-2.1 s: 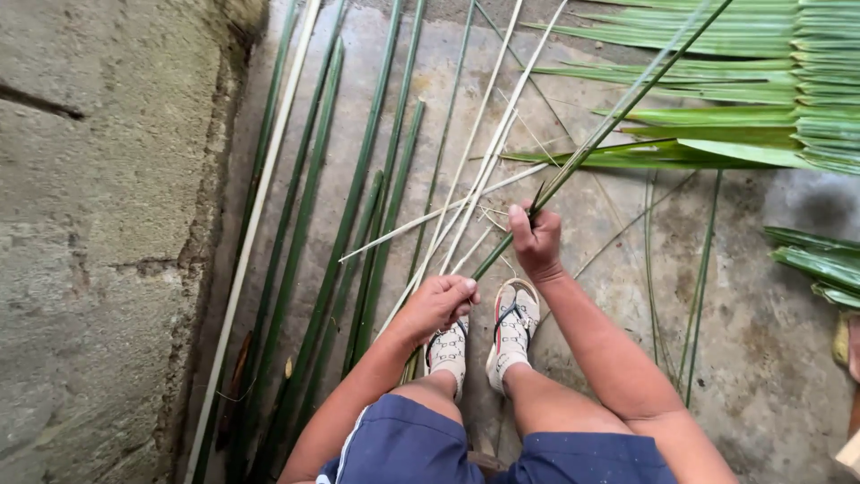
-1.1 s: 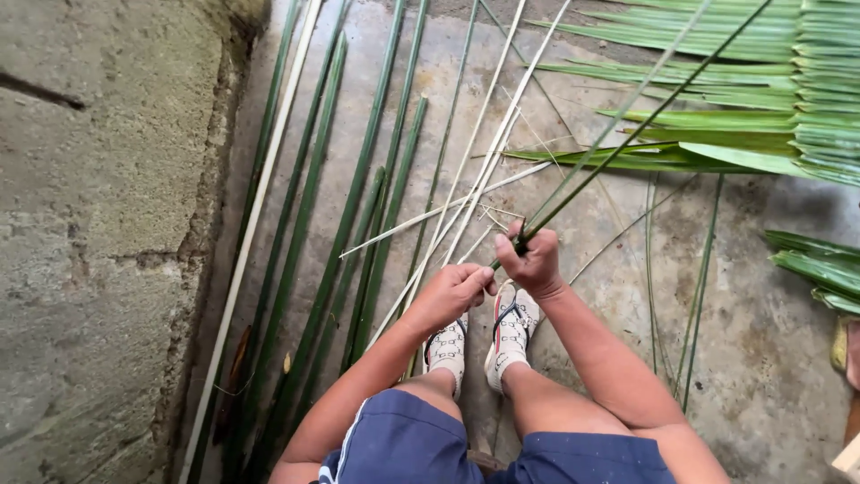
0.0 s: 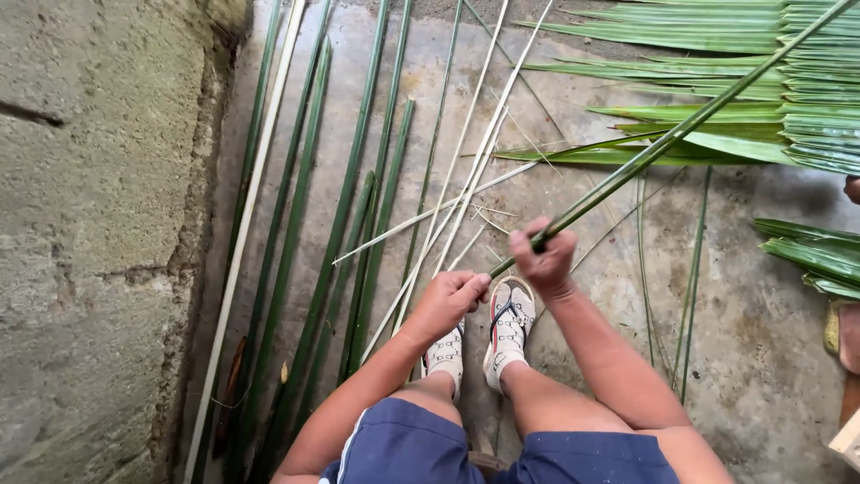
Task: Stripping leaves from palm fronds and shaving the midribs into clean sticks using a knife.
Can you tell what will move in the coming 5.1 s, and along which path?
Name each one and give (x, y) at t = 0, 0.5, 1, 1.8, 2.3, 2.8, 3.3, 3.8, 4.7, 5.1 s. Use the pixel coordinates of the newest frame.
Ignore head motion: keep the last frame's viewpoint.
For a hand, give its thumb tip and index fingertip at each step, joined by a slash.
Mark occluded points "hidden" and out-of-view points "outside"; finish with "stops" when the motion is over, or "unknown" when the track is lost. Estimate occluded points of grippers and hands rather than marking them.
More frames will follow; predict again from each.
wooden-handled knife: (539, 242) (547, 251) (545, 256) (589, 245) (658, 222) (624, 214) (542, 262) (548, 262) (560, 295) (568, 315)
green palm midrib strip: (645, 159) (652, 168) (658, 181) (669, 195) (697, 210) (688, 174) (650, 186) (627, 192) (590, 172) (455, 191)
left hand: (491, 277)/(491, 301) (504, 275)/(504, 296) (500, 275)/(500, 299) (469, 298)/(473, 312) (489, 300)/(486, 320) (501, 292)/(492, 316) (519, 281)/(513, 300) (543, 219)/(549, 247) (563, 207)/(562, 229) (391, 298)/(386, 313)
right hand: (515, 233)/(522, 243) (535, 231)/(535, 251) (523, 242)/(525, 260) (577, 226)/(571, 252) (633, 208)/(623, 234) (588, 204)/(593, 224) (526, 259)/(525, 280) (538, 261)/(530, 299) (473, 389)/(510, 349) (539, 303)/(555, 328)

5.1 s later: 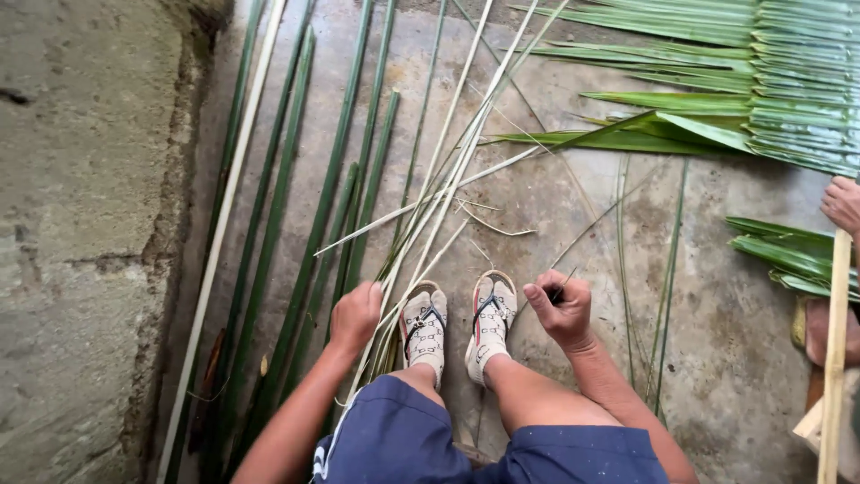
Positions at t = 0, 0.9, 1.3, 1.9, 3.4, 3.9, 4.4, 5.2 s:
wooden-handled knife: (555, 292) (525, 277) (510, 282) (506, 287) (516, 282) (527, 271) stops
green palm midrib strip: (443, 175) (365, 176) (371, 167) (389, 162) (326, 145) stops
bunch of long pale strips: (457, 175) (457, 175) (457, 175) (457, 175) (443, 233) (415, 192) (60, 194) (181, 282)
left hand: (381, 286)/(377, 301) (351, 312)/(351, 312) (369, 291)/(367, 291) (394, 294)/(390, 296) (429, 266)/(430, 249) (406, 270)/(415, 252) (142, 246)/(58, 233) (189, 429)/(185, 444)
right hand: (527, 281)/(543, 305) (500, 274)/(513, 296) (489, 286)/(505, 302) (488, 294)/(503, 307) (495, 285)/(506, 302) (505, 270)/(512, 290) stops

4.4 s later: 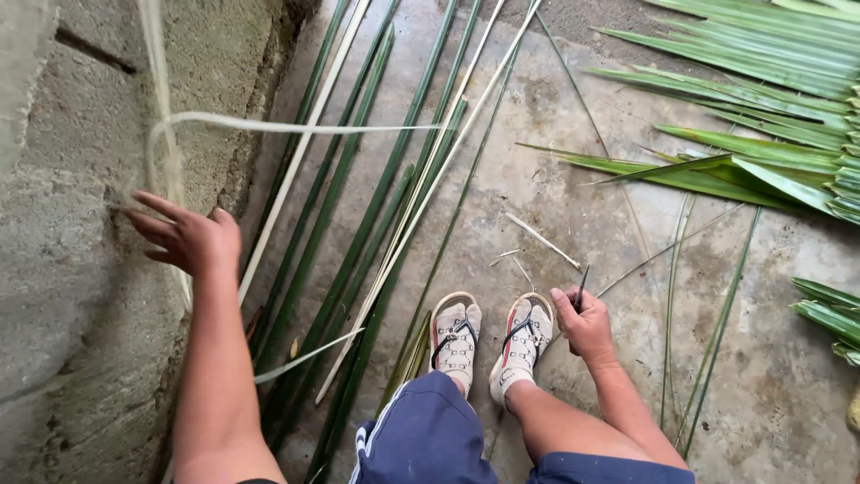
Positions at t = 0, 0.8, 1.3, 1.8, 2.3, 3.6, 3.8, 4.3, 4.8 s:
wooden-handled knife: (579, 298) (571, 300) (572, 305) (561, 304) (553, 311) (501, 290) (523, 260) (528, 221) (567, 246)
long pale midrib stick: (430, 191) (430, 191) (430, 191) (430, 191) (446, 173) (514, 185) (510, 179) (512, 187) (604, 180)
bunch of long pale strips: (168, 155) (238, 252) (244, 259) (296, 219) stops
left hand: (213, 212)/(145, 189) (216, 393)/(209, 407) (276, 377)/(284, 380) (310, 337)/(308, 324) (386, 286)/(380, 283) (449, 317)/(457, 310) (446, 286)/(470, 288) (508, 201)/(521, 202) (590, 190)/(606, 200)
right hand: (558, 294)/(561, 308) (551, 295)/(556, 310) (552, 301)/(557, 316) (537, 310)/(550, 303) (534, 320)/(539, 312) (481, 257)/(484, 252) (514, 242)/(501, 243) (536, 218)/(531, 245) (592, 297)/(569, 301)

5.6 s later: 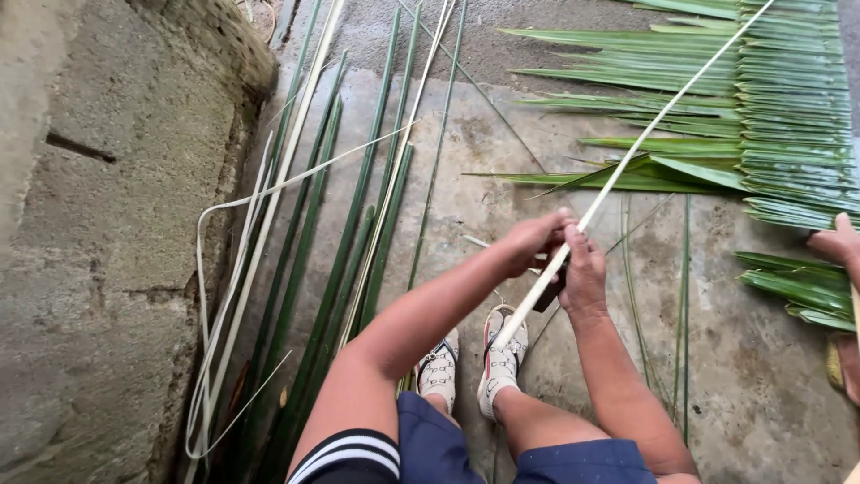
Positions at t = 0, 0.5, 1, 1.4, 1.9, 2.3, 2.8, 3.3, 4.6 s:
wooden-handled knife: (552, 285) (570, 254) (544, 264) (542, 275) (544, 299) (546, 319) (548, 342) (517, 335) (526, 285)
long pale midrib stick: (621, 168) (615, 187) (580, 195) (572, 205) (559, 211) (540, 208) (526, 208) (495, 214) (511, 224)
left hand: (569, 209)/(574, 229) (577, 214)/(588, 226) (560, 223)/(568, 237) (556, 223)/(564, 234) (556, 229)/(559, 235) (539, 225)/(541, 230) (513, 217)/(528, 229) (440, 321)/(441, 306) (417, 359)/(428, 367)
right hand: (584, 222)/(566, 236) (576, 247)/(559, 283) (547, 267)/(553, 291) (540, 277)/(549, 305) (531, 301)/(549, 327) (498, 372)/(525, 378) (544, 291)/(531, 301) (507, 298)/(497, 296) (512, 250)/(500, 246)

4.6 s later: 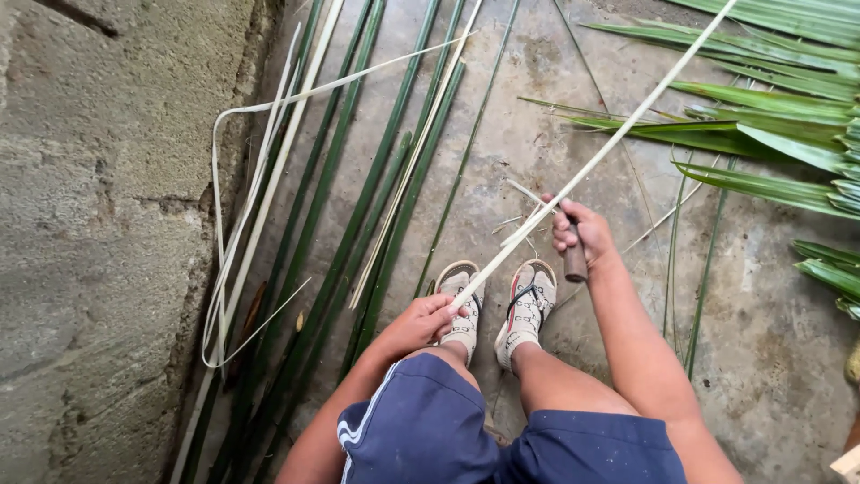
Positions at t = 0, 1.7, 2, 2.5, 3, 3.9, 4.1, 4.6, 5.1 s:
wooden-handled knife: (572, 242) (550, 245) (585, 222) (589, 207) (559, 225) (545, 243) (610, 197) (672, 177) (570, 255)
long pale midrib stick: (585, 172) (583, 159) (584, 179) (548, 192) (501, 220) (516, 210) (520, 236) (450, 248) (450, 235)
left hand: (452, 306)/(462, 316) (461, 286)/(466, 292) (410, 337)/(417, 346) (332, 413)/(341, 413) (268, 411)/(273, 403) (471, 263)/(484, 274) (445, 303)/(460, 316) (427, 313)/(429, 297) (444, 247)/(448, 247)
right hand: (564, 202)/(551, 195) (547, 202)/(539, 199) (590, 181)/(575, 175) (592, 166)/(576, 160) (552, 173)/(538, 172) (533, 190)/(522, 192) (607, 150)/(583, 143) (689, 127)/(670, 123) (555, 245)/(560, 235)

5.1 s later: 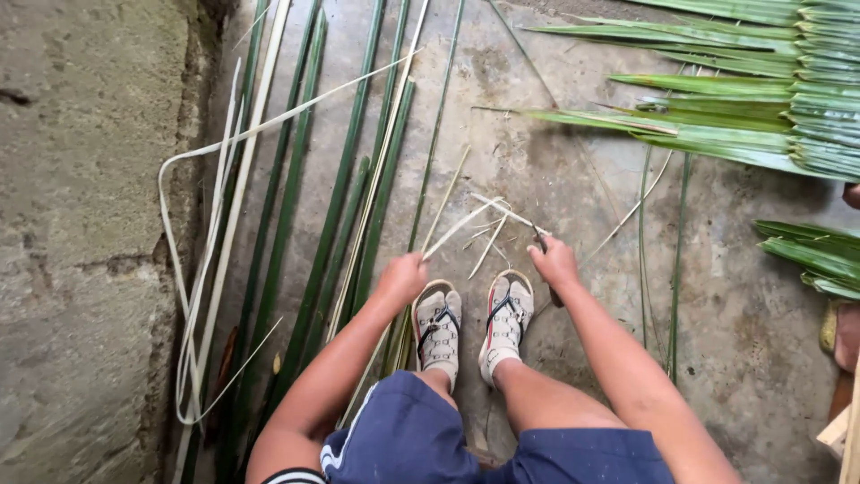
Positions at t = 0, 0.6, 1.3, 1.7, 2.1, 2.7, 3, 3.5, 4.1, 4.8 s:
wooden-handled knife: (547, 262) (577, 276) (530, 264) (526, 267) (663, 207) (674, 200) (518, 245) (486, 268) (530, 280) (528, 289)
long pale midrib stick: (423, 255) (408, 268) stops
bunch of thin pale shavings: (473, 215) (514, 199) (489, 247) (503, 260) (642, 194) (655, 169) (452, 227) (425, 228) (136, 85) (211, 263)
left hand: (420, 267)/(424, 266) (503, 242)/(497, 211) (488, 270)/(475, 265) (506, 281)/(494, 282) (411, 368)/(413, 348) (391, 287)/(395, 292) (443, 213)/(454, 217) (439, 228)/(450, 232) (164, 130)/(172, 126) (148, 289)/(143, 291)
right hand: (532, 253)/(535, 243) (568, 255)/(564, 253) (517, 246)/(516, 251) (511, 247)/(518, 249) (680, 175)/(683, 177) (699, 161)/(701, 169) (517, 211)/(526, 214) (470, 249)/(473, 252) (524, 253)/(524, 254) (515, 261)/(515, 263)

